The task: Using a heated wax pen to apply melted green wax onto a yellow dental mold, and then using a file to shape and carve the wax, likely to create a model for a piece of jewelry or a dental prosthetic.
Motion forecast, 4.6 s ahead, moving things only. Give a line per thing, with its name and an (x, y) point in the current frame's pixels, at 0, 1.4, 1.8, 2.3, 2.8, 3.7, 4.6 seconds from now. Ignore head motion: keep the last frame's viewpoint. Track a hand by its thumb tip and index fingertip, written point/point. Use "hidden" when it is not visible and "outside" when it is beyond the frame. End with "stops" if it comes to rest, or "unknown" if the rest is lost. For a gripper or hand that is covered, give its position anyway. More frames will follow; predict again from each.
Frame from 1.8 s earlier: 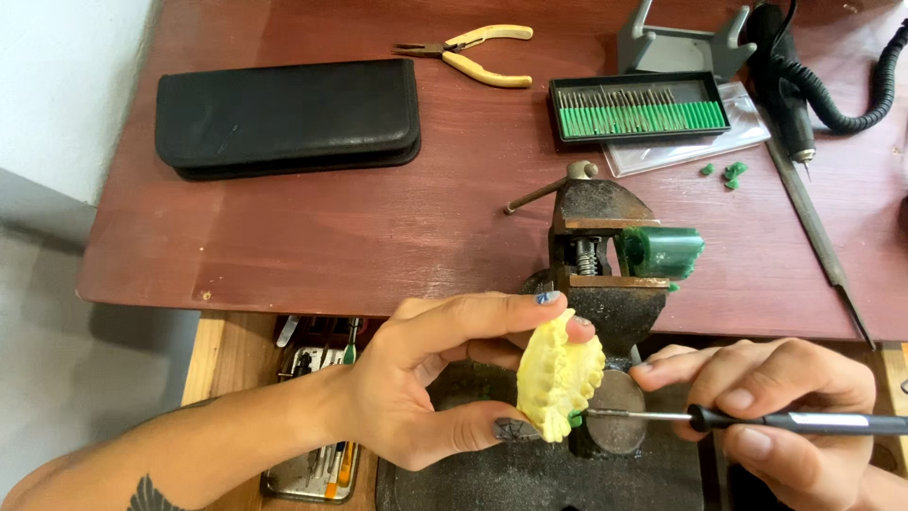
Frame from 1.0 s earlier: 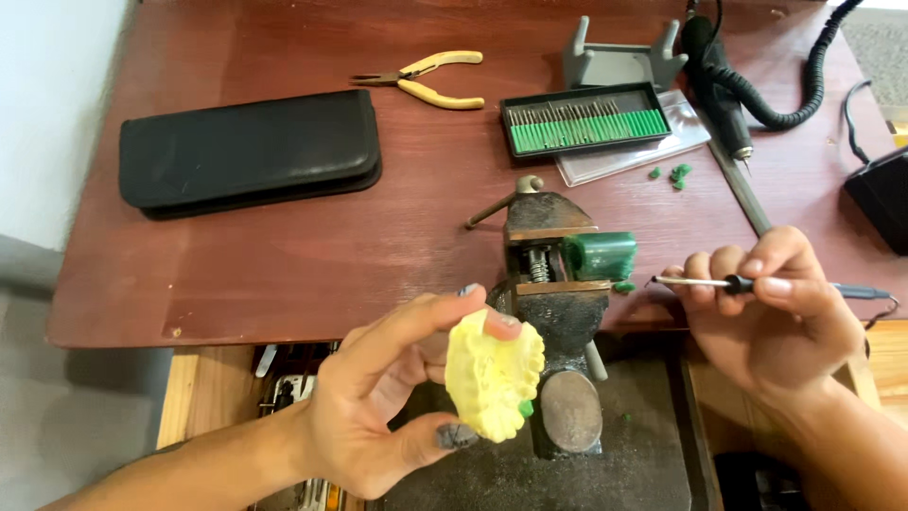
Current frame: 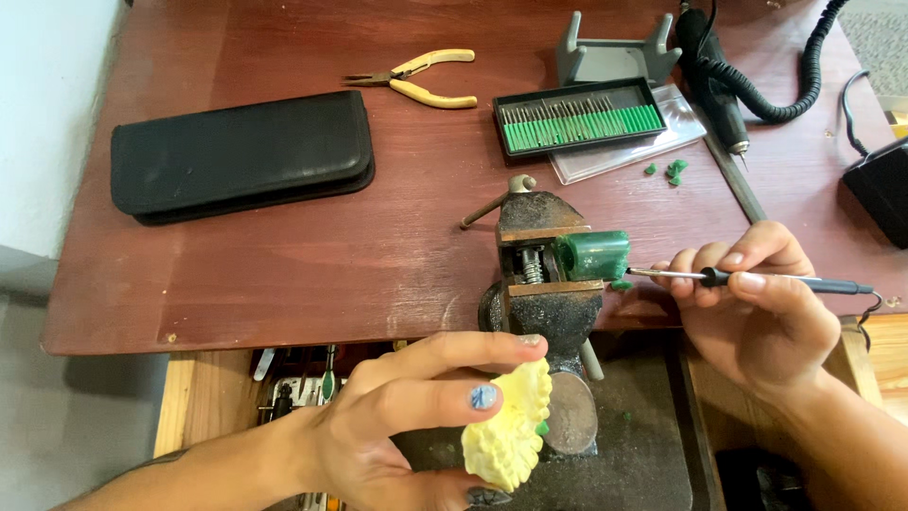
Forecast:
black heated wax pen: (746, 280) (747, 280) (749, 278) (756, 330) (709, 425) (697, 424) (697, 417)
left hand: (476, 484)/(483, 397) (504, 500)/(484, 390) (505, 495)/(484, 393) (504, 502)/(484, 387) (502, 492)/(484, 368) stops
right hand: (746, 287)/(735, 275) (746, 288)/(737, 278) (748, 286)/(739, 276) (783, 338)/(769, 319) (712, 445)/(703, 424) (701, 440)/(689, 416) (699, 434)/(688, 408)

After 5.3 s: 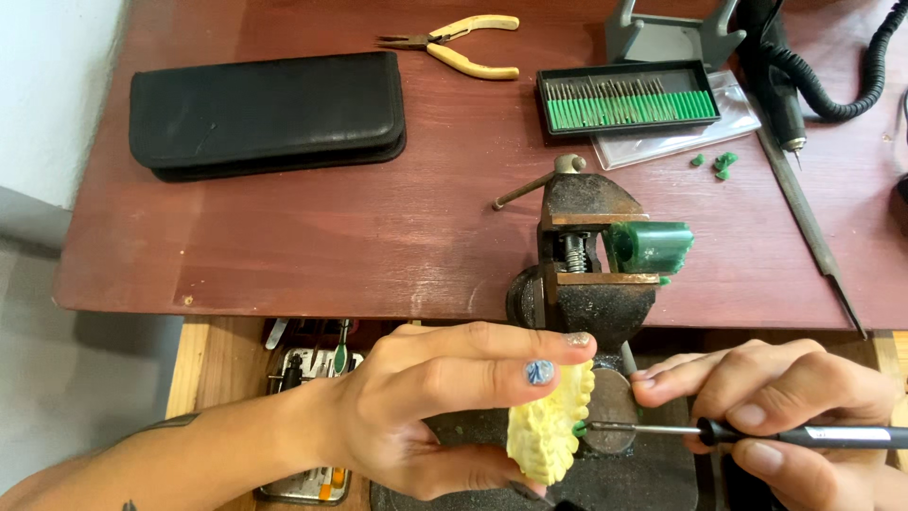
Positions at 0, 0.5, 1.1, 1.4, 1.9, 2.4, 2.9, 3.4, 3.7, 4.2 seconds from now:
yellow dental mold: (549, 422) (548, 420) (547, 420) (548, 420) (546, 420) (547, 420) (541, 411) (552, 431) (555, 441) (557, 454)
black heated wax pen: (751, 433) (751, 429) (750, 427) (751, 426) (752, 423) (760, 417) (818, 287) (813, 284) stops
left hand: (538, 490)/(540, 381) (539, 490)/(540, 378) (539, 489)/(539, 378) (539, 487)/(540, 381) (537, 487)/(537, 381) (537, 484)/(537, 378) (544, 497)/(522, 362) (552, 501)/(545, 393) outside/(541, 444) (521, 505)/(535, 470)
right hand: (747, 444)/(745, 425) (750, 437)/(749, 417) (749, 436)/(744, 420) (753, 437)/(747, 416) (756, 438)/(751, 417) (761, 430)/(753, 412) (827, 296)/(812, 287) (809, 290)/(807, 273) (797, 295)/(802, 282) (799, 291)/(804, 278)

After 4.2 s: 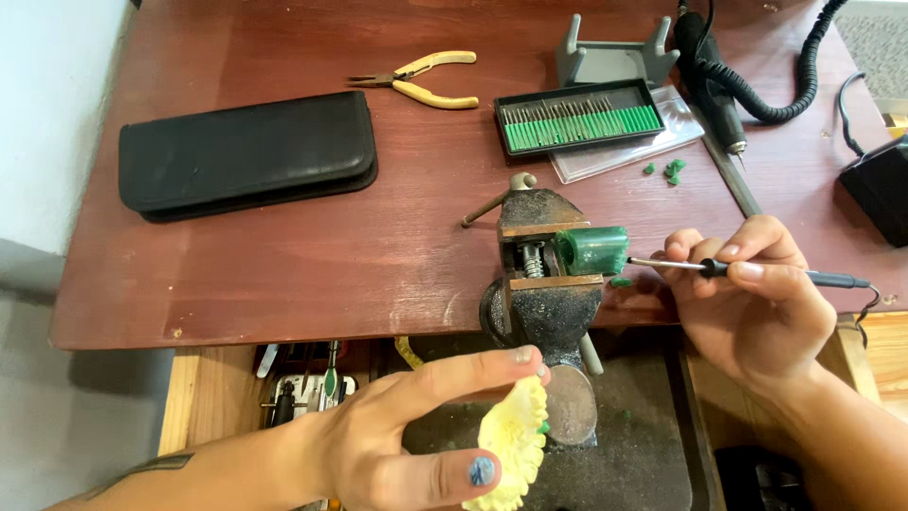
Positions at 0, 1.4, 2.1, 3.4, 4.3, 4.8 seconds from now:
yellow dental mold: (511, 443) (499, 414) stops
black heated wax pen: (746, 271) (761, 280) (706, 403) stops
left hand: (483, 494)/(486, 456) (494, 488)/(465, 389) (504, 488)/(464, 397) stops
right hand: (739, 281)/(740, 269) (761, 285)/(756, 279) (703, 419)/(698, 399) stops

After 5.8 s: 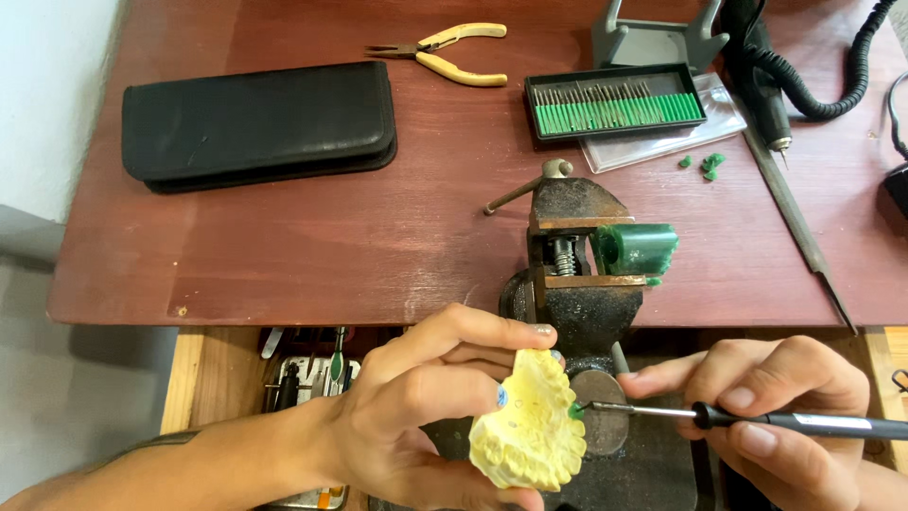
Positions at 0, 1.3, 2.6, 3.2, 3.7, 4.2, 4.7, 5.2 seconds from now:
yellow dental mold: (529, 423) (530, 435) (542, 411) (545, 415) (542, 414) (536, 412) (533, 410) (531, 406)
black heated wax pen: (749, 419) (805, 315) (792, 285) (790, 286) (790, 288) (810, 312) (757, 429) (747, 423)
left hand: (532, 506)/(498, 401) outside/(492, 431) (529, 501)/(520, 412) (531, 504)/(526, 396) (522, 501)/(521, 390) (512, 498)/(509, 388) (509, 487)/(502, 381) (510, 481)/(503, 377)
right hand: (741, 434)/(735, 409) (811, 321)/(794, 310) (792, 296)/(780, 276) (781, 294)/(777, 278) (782, 296)/(780, 276) (813, 323)/(805, 303) (752, 439)/(749, 412) (742, 440)/(742, 416)

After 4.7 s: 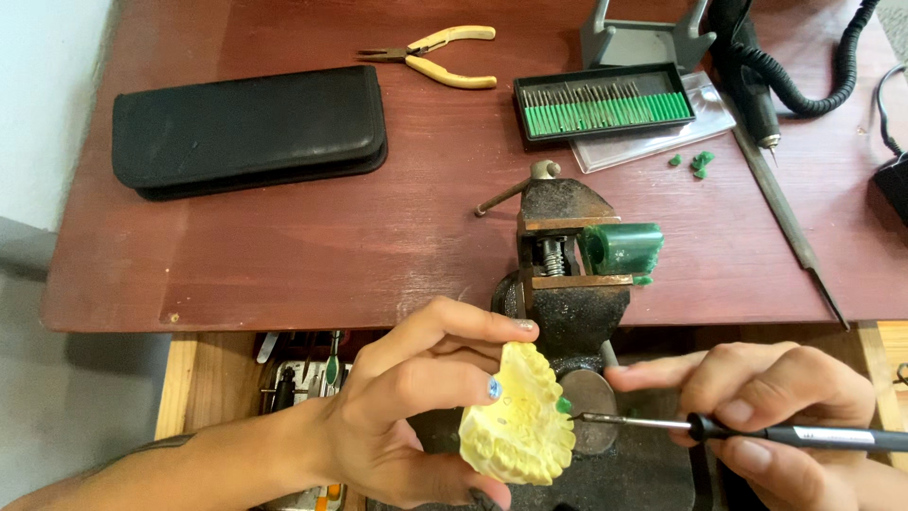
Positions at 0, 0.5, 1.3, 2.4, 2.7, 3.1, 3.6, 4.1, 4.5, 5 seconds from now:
black heated wax pen: (745, 431) (736, 426) (732, 420) (733, 418) (732, 418) (731, 418) (733, 417) stops
right hand: (741, 442)/(737, 415) (731, 442)/(730, 419) (728, 433)/(723, 409) (732, 427)/(729, 407) (728, 427)/(728, 403) (727, 434)/(727, 409) (729, 423)/(726, 403) stops

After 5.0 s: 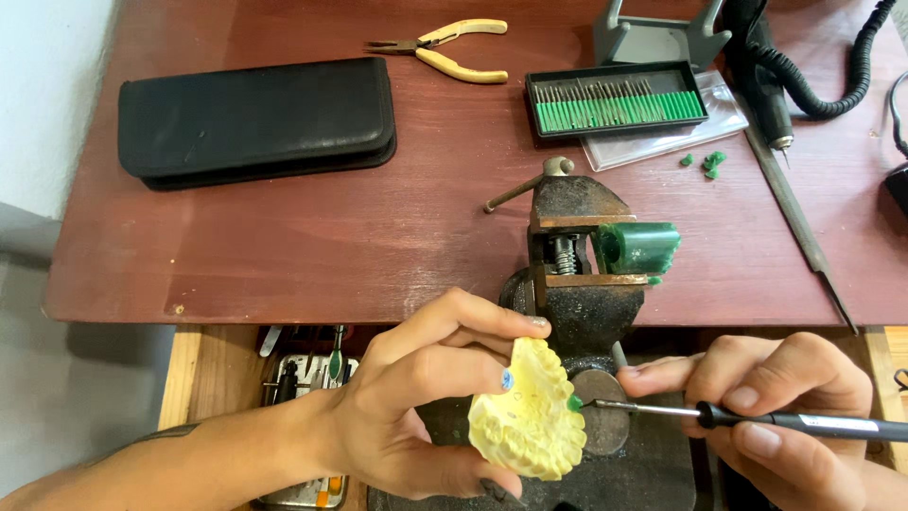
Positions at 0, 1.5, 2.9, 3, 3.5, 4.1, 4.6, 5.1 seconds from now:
black heated wax pen: (751, 417) (759, 402) (798, 290) (798, 290) (800, 289) (809, 386) (762, 432) (756, 430)
left hand: (507, 484)/(507, 379) (503, 483)/(507, 382) (515, 504)/(516, 395) (515, 501)/(517, 391) (516, 502)/(517, 391) (517, 503)/(514, 395) (514, 497)/(514, 385) (513, 491)/(514, 385)
right hand: (746, 433)/(744, 408) (754, 402)/(740, 389) (796, 300)/(786, 283) (793, 300)/(786, 283) (792, 301)/(787, 279) (838, 395)/(827, 370) (754, 452)/(751, 426) (753, 447)/(749, 422)

